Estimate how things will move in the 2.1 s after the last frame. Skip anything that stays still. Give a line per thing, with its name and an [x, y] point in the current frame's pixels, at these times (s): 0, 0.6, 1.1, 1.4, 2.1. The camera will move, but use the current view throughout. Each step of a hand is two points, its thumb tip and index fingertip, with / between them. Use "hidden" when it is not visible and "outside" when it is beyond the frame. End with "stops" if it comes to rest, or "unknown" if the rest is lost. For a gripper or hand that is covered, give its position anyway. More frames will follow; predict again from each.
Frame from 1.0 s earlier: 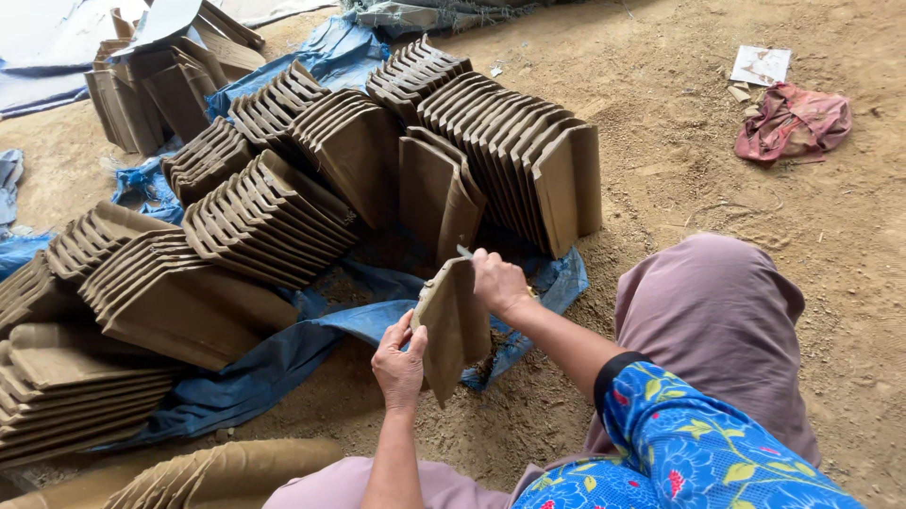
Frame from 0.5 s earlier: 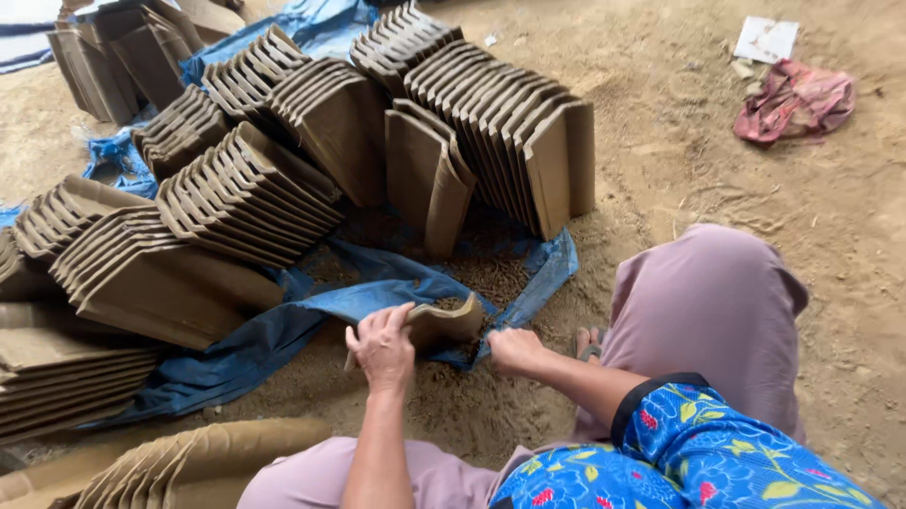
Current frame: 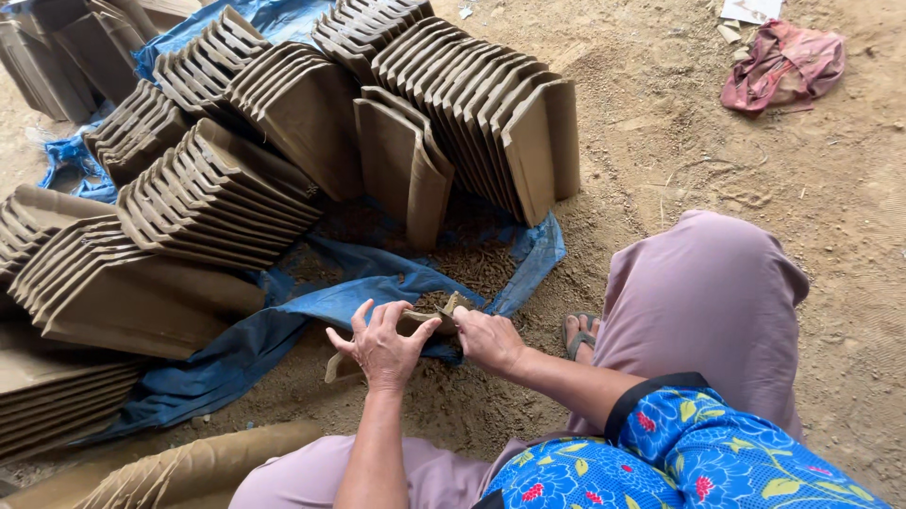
small trimming knife: [450, 315] [472, 290] [457, 304] [449, 314] [456, 307]
right hand: [463, 324]/[463, 326] [481, 297]/[482, 303] [461, 314]/[459, 319] [463, 328]/[459, 324] [467, 323]/[462, 316]

